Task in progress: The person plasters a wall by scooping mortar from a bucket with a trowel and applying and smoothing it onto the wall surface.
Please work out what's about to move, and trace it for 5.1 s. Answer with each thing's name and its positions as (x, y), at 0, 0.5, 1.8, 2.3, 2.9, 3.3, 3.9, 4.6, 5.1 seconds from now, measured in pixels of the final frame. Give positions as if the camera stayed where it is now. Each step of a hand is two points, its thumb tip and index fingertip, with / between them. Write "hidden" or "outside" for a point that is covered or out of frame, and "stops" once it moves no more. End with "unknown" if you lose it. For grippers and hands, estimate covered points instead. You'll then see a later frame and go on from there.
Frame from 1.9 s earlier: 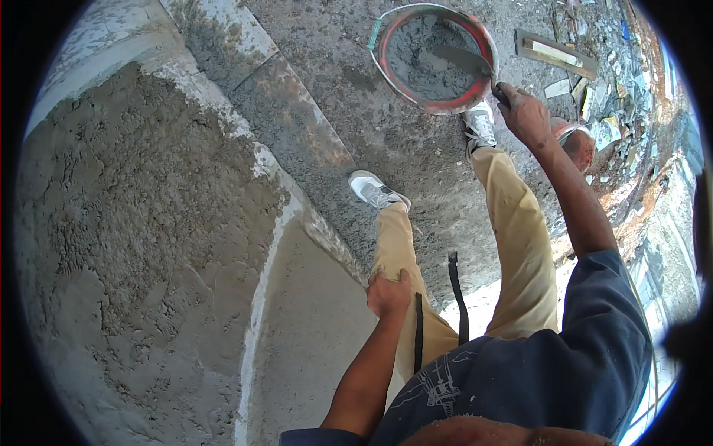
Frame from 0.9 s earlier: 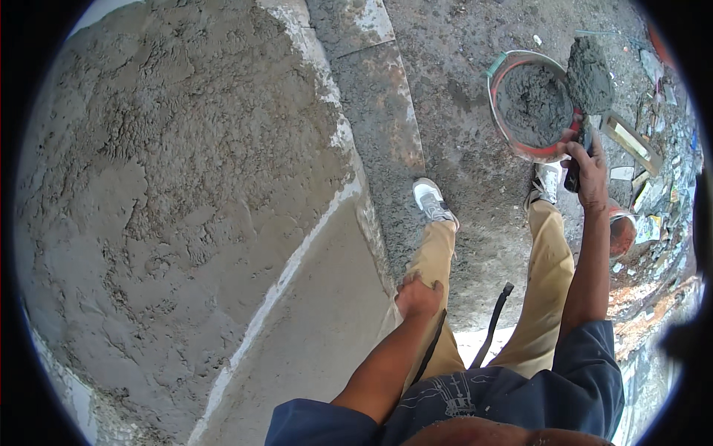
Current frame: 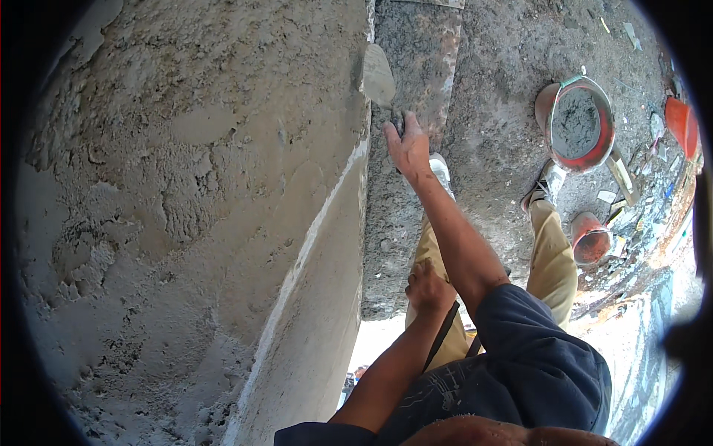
steel trowel with black handle: (383, 93) (355, 93) (371, 79) (360, 48) outside outside (369, 33) (362, 112) (379, 104)
right hand: (389, 119)/(400, 114) (346, 129)/(353, 123) (367, 87)/(369, 92) (369, 81)/(374, 70) outside outside (367, 57)/(373, 52) (351, 139)/(358, 132) (376, 133)/(384, 126)

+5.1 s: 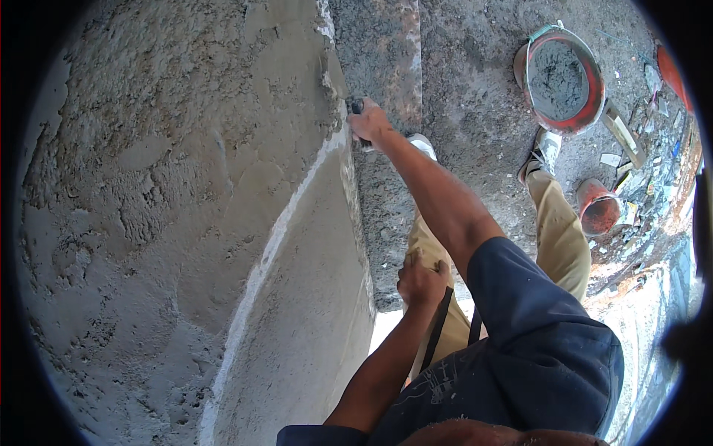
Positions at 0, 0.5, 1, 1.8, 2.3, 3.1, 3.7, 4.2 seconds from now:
steel trowel with black handle: (343, 94) (405, 113) (537, 1) (611, 67) (625, 41) (646, 71) (613, 29) (574, 10)
red mortar bucket with green handle grip: (559, 81) (559, 81) (559, 81) (576, 77) (592, 24) (597, 7) stops
left hand: (441, 261)/(416, 248) (441, 255)/(416, 241) (453, 240)/(422, 231) (535, 192)/(500, 157) (538, 180)/(499, 145) (540, 135)/(499, 99) (544, 150)/(508, 118) (536, 158)/(499, 124)
right hand: (344, 123)/(353, 114) (425, 156)/(431, 136) (544, 28)/(551, 18) (603, 68)/(594, 58) (627, 31)/(622, 32) (664, 105)/(660, 94) (625, 60)/(619, 54) (576, 17)/(574, 23)

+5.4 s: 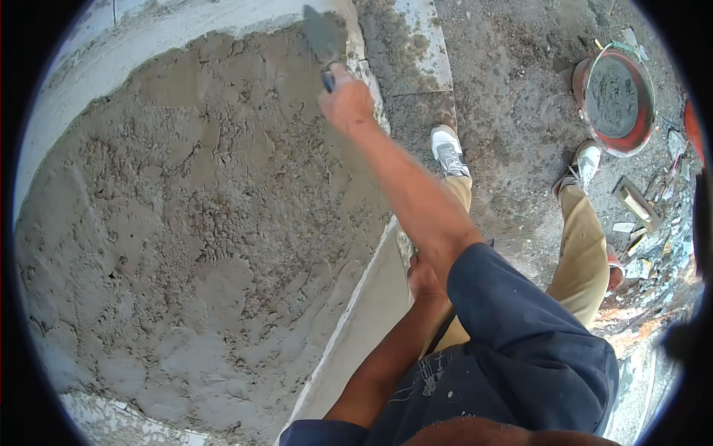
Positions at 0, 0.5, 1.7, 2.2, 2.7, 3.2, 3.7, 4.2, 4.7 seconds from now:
steel trowel with black handle: (325, 49) (609, 111) (442, 24) (359, 69) (268, 76) (310, 92) (215, 105) (339, 56) (303, 67)
left hand: (460, 261)/(438, 236) (469, 259)/(445, 236) (467, 247)/(443, 228) (468, 250)/(444, 230) (462, 250)/(439, 230) (448, 244)/(433, 227) (443, 240)/(430, 222) (446, 244)/(429, 227) (457, 248)/(436, 228)
right hand: (337, 89)/(345, 75) (599, 145)/(611, 132) (417, 65)/(431, 59) (359, 85)/(372, 79) (272, 113)/(279, 101) (308, 127)/(320, 111) (227, 154)/(239, 133) (335, 64)/(344, 56) (308, 102)/(316, 95)

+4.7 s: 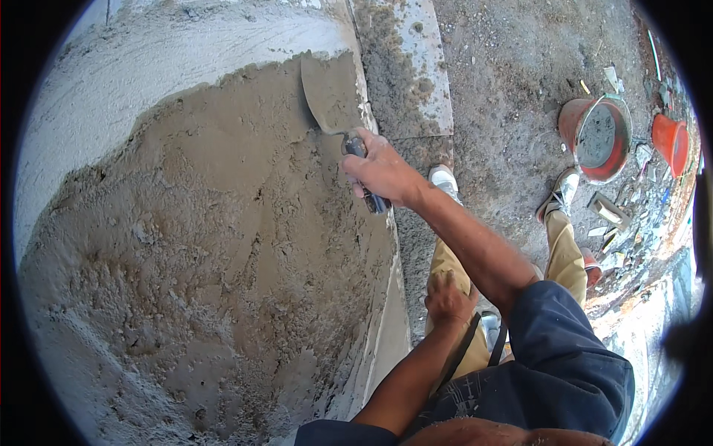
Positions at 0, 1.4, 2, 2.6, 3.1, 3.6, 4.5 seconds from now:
steel trowel with black handle: (335, 120) (362, 128) (330, 128) (363, 183) (348, 232) (624, 156) (606, 159)
right hand: (346, 164)/(348, 154) (370, 154)/(373, 143) (349, 167)/(352, 146) (373, 215)/(371, 206) (378, 260)/(375, 241) (625, 182)/(626, 169) (606, 191)/(608, 182)

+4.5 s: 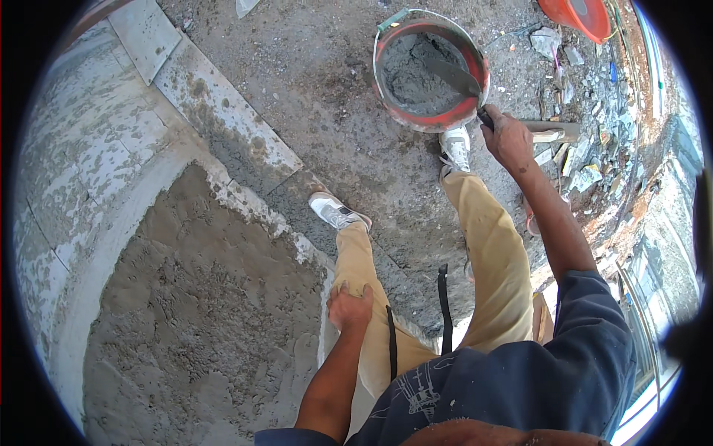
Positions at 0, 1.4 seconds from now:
left hand: (368, 285)/(344, 281) (354, 434)/(345, 428)

